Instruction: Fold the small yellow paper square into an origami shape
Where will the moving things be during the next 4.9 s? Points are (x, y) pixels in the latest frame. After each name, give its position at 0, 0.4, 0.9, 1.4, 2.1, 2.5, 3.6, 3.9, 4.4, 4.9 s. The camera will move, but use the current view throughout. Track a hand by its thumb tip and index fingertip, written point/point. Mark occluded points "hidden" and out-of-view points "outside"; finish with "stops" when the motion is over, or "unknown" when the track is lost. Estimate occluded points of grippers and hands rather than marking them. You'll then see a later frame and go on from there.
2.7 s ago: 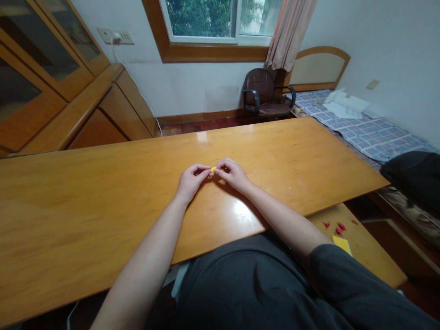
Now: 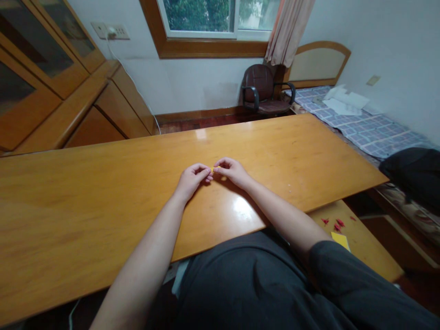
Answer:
left hand: (213, 170)/(209, 172) (212, 169)/(210, 172) (204, 165)/(203, 167) (207, 166)/(205, 167) (206, 165)/(205, 167) (205, 166)/(203, 157) (205, 167)/(199, 156) (205, 167)/(199, 157) (213, 173)/(211, 167) (214, 174)/(212, 172)
right hand: (214, 170)/(216, 168) (213, 171)/(214, 169) (215, 168)/(217, 164) (215, 168)/(217, 165) (215, 170)/(216, 166) (216, 168)/(215, 165) (211, 177)/(209, 176) (211, 179)/(208, 180) (217, 178)/(215, 175) (219, 177)/(220, 178)

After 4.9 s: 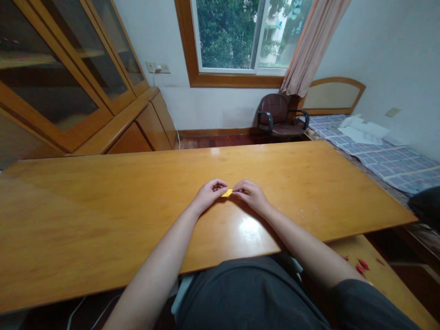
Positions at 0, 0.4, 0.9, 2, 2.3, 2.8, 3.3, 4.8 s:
small folded yellow paper: (228, 192) (227, 194) (228, 190) (231, 186) stops

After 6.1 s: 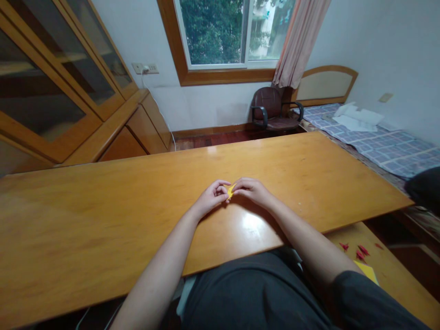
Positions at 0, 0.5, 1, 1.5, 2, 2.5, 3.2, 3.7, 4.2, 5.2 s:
small folded yellow paper: (230, 191) (230, 188) stops
left hand: (231, 196)/(229, 187) (231, 195)/(229, 184) (230, 192)/(228, 182) (231, 193)/(228, 182) (230, 189)/(226, 178) (229, 189)/(227, 187) (227, 188)/(225, 188) (227, 188)/(225, 187) (228, 188)/(224, 183) (230, 188)/(226, 183)
right hand: (234, 193)/(232, 194) (233, 190)/(233, 193) (233, 189)/(233, 191) (234, 189)/(233, 191) (234, 186)/(234, 188) (234, 186)/(233, 186) (232, 185)/(231, 184) (231, 186)/(232, 184) (232, 184)/(232, 185) (234, 183)/(234, 182)

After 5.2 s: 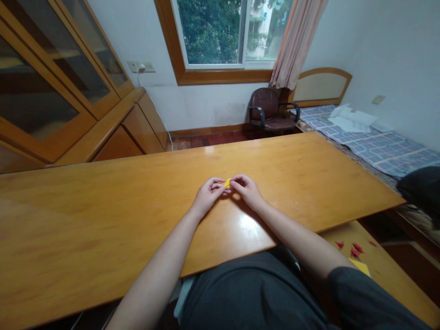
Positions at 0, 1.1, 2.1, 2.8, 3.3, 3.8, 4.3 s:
left hand: (227, 188)/(223, 183) (228, 191)/(225, 197) stops

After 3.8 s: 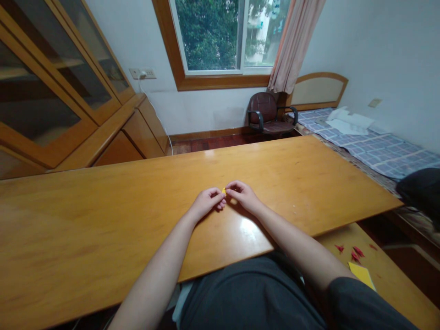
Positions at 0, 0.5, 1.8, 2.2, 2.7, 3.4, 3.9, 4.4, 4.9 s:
right hand: (226, 192)/(227, 190) (227, 192)/(227, 190) (227, 192)/(228, 190) (227, 192)/(227, 191) (227, 192)/(228, 189) (227, 192)/(227, 190) (227, 191)/(228, 179) stops

